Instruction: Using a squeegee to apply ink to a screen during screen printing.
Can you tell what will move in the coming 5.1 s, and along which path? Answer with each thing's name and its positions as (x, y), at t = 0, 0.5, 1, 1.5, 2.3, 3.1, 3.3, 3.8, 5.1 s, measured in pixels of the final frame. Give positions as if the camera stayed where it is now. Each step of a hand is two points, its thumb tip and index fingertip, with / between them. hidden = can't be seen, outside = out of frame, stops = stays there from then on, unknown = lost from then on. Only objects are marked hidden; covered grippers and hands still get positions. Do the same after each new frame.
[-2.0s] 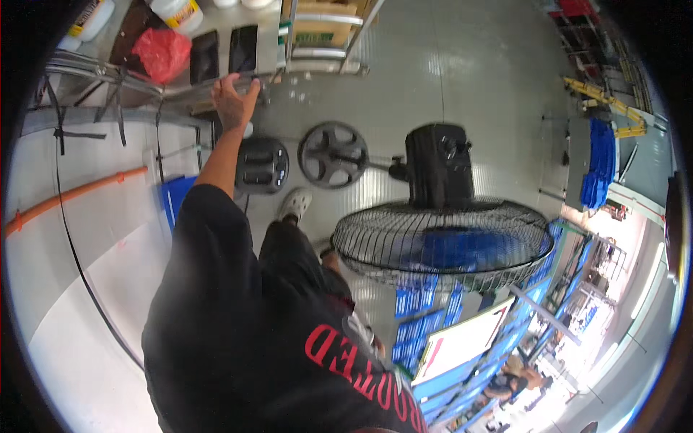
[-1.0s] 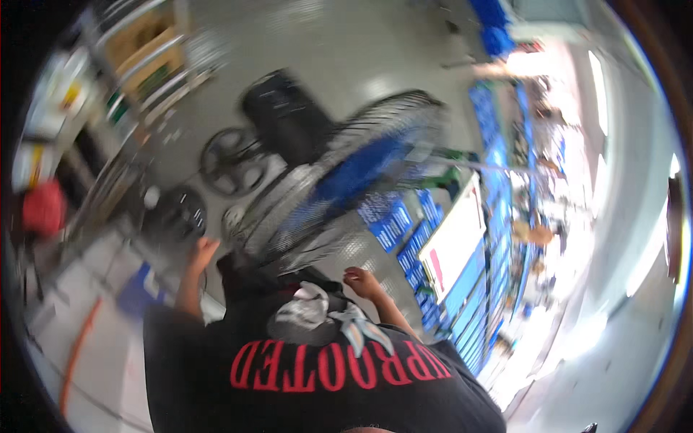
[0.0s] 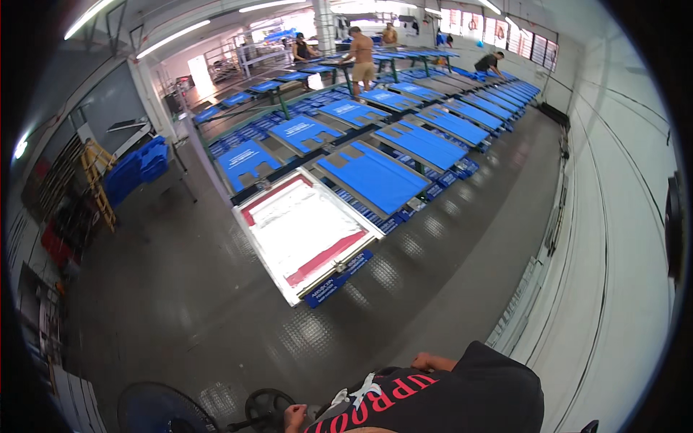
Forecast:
metal-handled squeegee: (277, 199) (277, 199) (277, 199) (277, 199) (277, 199) (277, 199) (277, 199) (285, 198) (321, 237)
left hand: (305, 403)/(304, 406) (335, 351)/(332, 352) (350, 295)/(352, 300) (348, 288)/(353, 299) (348, 289)/(353, 303) (274, 253)/(275, 260) (267, 228)/(265, 236) (263, 215)/(254, 206) (299, 271)/(289, 262)
right hand: (410, 370)/(413, 367) (416, 350)/(417, 348) (429, 301)/(431, 304) (417, 273)/(416, 276) (409, 271)/(413, 272) (357, 209)/(363, 211) (320, 191)/(324, 192) (299, 182)/(308, 183) (361, 227)/(354, 222)

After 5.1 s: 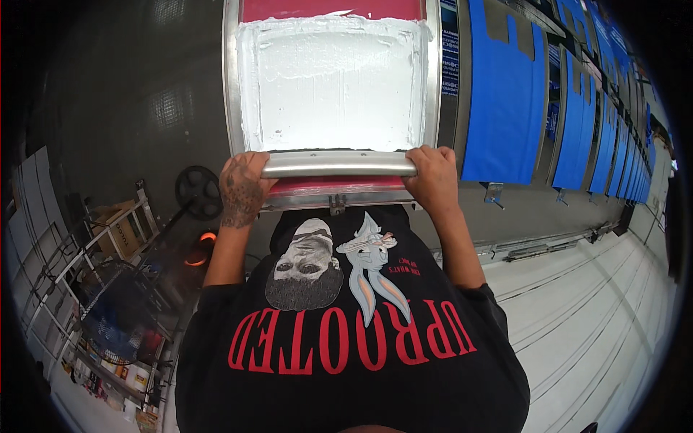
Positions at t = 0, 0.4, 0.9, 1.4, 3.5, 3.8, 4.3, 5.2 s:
aluminium screen printing frame with red mesh: (336, 89) (336, 89) (336, 89) (336, 89) (338, 91) (334, 94) (335, 83) (351, 96)
metal-handled squeegee: (339, 165) (339, 178) (340, 82) (338, 54) (321, 14) (316, 9) (325, 161) (458, 98)
left hand: (274, 172)/(266, 154) (273, 184)/(275, 172) (277, 93)/(267, 80) (271, 70)/(266, 61) (344, 212)/(341, 223) (345, 221)/(340, 231) (343, 209)/(338, 217) (260, 192)/(260, 195)
right hand: (411, 170)/(411, 156) (405, 183)/(405, 171) (417, 97)/(420, 84) (410, 69)/(417, 63) (372, 24)/(373, 10) (369, 21)/(368, 8) (372, 172)/(365, 159) (466, 108)/(455, 112)

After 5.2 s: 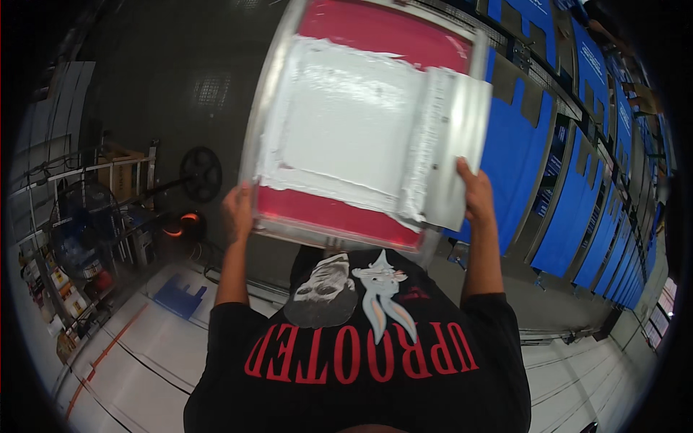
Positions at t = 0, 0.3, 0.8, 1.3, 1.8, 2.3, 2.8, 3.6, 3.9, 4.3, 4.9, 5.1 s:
aluminium screen printing frame with red mesh: (357, 124) (445, 167) (461, 158) (463, 157) (459, 158) (455, 162) (479, 165) stops
metal-handled squeegee: (455, 149) (521, 206) (527, 192) (526, 192) (503, 136) (471, 198) (462, 226) (481, 180) (475, 191) (468, 225) (469, 225) (477, 197)
left hand: (246, 182)/(247, 187) (347, 190)/(338, 185) (364, 199)/(355, 200) (375, 207)/(362, 206) (429, 274)/(424, 267) (429, 269)/(423, 264) (418, 209)/(416, 207) (428, 157)/(427, 148) (428, 165)/(432, 164) (418, 198)/(420, 196) (415, 201)/(418, 198) (425, 177)/(429, 171)
right hand: (460, 159)/(450, 164) (527, 216)/(516, 212) (530, 201)/(519, 201) (529, 201)/(519, 200) (517, 170)/(518, 161) (500, 218)/(496, 201) (500, 246)/(503, 235) (520, 203)/(526, 197) (510, 213)/(515, 207) (508, 238)/(512, 230) (510, 237)/(512, 230) (514, 217)/(517, 211)

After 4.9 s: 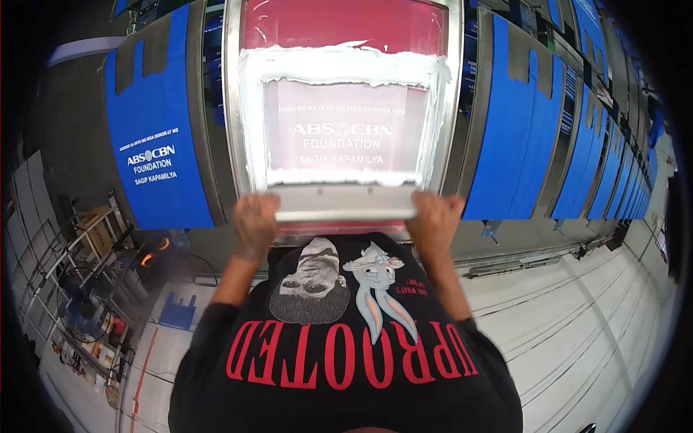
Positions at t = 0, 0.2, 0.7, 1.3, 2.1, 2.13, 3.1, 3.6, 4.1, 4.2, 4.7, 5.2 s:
aluminium screen printing frame with red mesh: (343, 119) (343, 119) (343, 119) (341, 118) (344, 114) (344, 115) (374, 137) (373, 136) (375, 140) (374, 136) (368, 141) (377, 145)
metal-handled squeegee: (343, 201) (347, 163) (346, 42) (333, 41) (344, 198) (346, 193) (465, 157) (469, 152) (420, 117) (386, 91) (361, 207) (373, 224)
left hand: (268, 197)/(271, 192) (275, 165)/(273, 159) (277, 60)/(264, 31) (343, 247)/(337, 256) (348, 241)/(341, 245) (348, 240)/(340, 245) (249, 218)/(254, 232) (264, 216)/(267, 218) (335, 262)/(327, 252) (358, 264)/(352, 257) (359, 257)/(355, 255) (303, 225)/(306, 214)
right hand: (419, 196)/(417, 187) (420, 167)/(420, 161) (423, 67)/(437, 52) (397, 48)/(395, 26) (384, 210)/(377, 197) (385, 207)/(380, 193) (471, 170)/(461, 167) (474, 166)/(465, 163) (446, 150)/(448, 133) (427, 129)/(428, 110) (416, 213)/(401, 197) (438, 232)/(441, 223)

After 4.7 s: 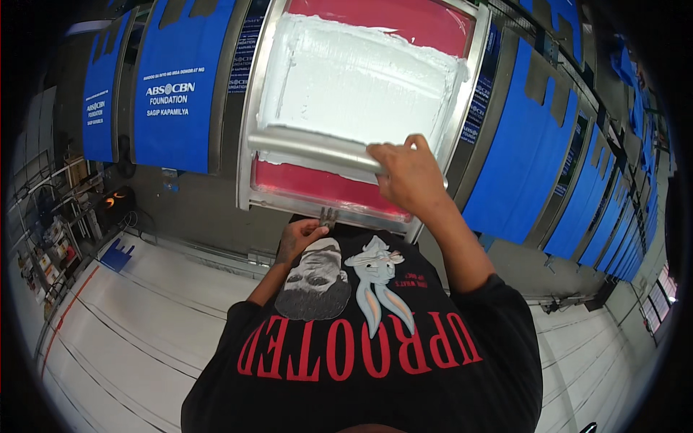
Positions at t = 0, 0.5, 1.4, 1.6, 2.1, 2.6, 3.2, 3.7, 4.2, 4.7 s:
aluminium screen printing frame with red mesh: (357, 106) (364, 100) (364, 100) (364, 100) (364, 100) (364, 100) (362, 104) (359, 102) (356, 103) (381, 115)
metal-handled squeegee: (336, 152) (345, 183) (362, 121) (376, 73) (371, 79) (388, 35) (370, 27) (340, 160) (438, 118) (464, 137)
left hand: (323, 226)/(320, 226) (276, 172)/(282, 160) (290, 106)/(293, 97) (304, 71)/(303, 58) (307, 70)/(301, 58) (321, 29)/outside (337, 233)/(332, 238) (340, 227)/(332, 233) (299, 198)/(285, 194) (247, 181)/(253, 196)
right hand: (390, 169)/(377, 150) (411, 210)/(415, 198) (432, 152)/(436, 144) (445, 113)/(453, 108) (440, 111)/(450, 102) (451, 72)/(466, 61) (417, 52)/(423, 36) (390, 185)/(382, 167) (439, 144)/(444, 144) (469, 155)/(457, 156)

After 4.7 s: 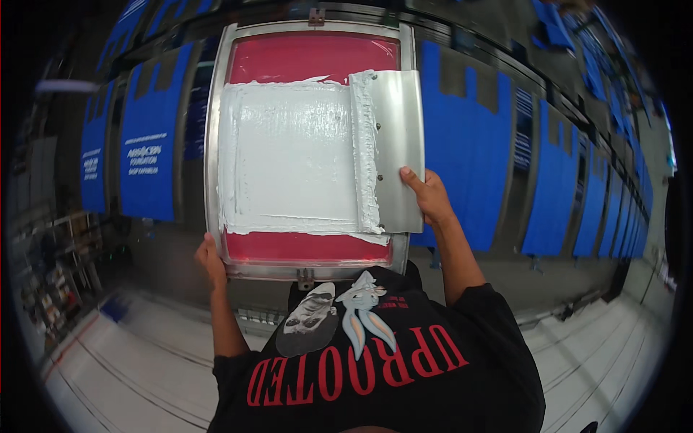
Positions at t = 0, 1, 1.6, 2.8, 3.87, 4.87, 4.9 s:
aluminium screen printing frame with red mesh: (309, 152) (388, 151) (381, 162) (388, 159) (388, 159) (383, 158) (383, 158)
metal-handled squeegee: (394, 152) (449, 147) (379, 175) (396, 124) (390, 177) (390, 96) (388, 96)
left hand: (208, 230)/(217, 245) (312, 237)/(304, 232) (372, 268)/(371, 272) (346, 125)/(341, 115) (328, 176)/(332, 166) (374, 264)/(370, 276) (376, 265)/(371, 275)
right hand: (401, 167)/(394, 174) (456, 165)/(453, 164) (427, 185)/(414, 169) (444, 146)/(449, 140) (444, 188)/(446, 180) (434, 112)/(434, 98) (430, 110)/(431, 96)

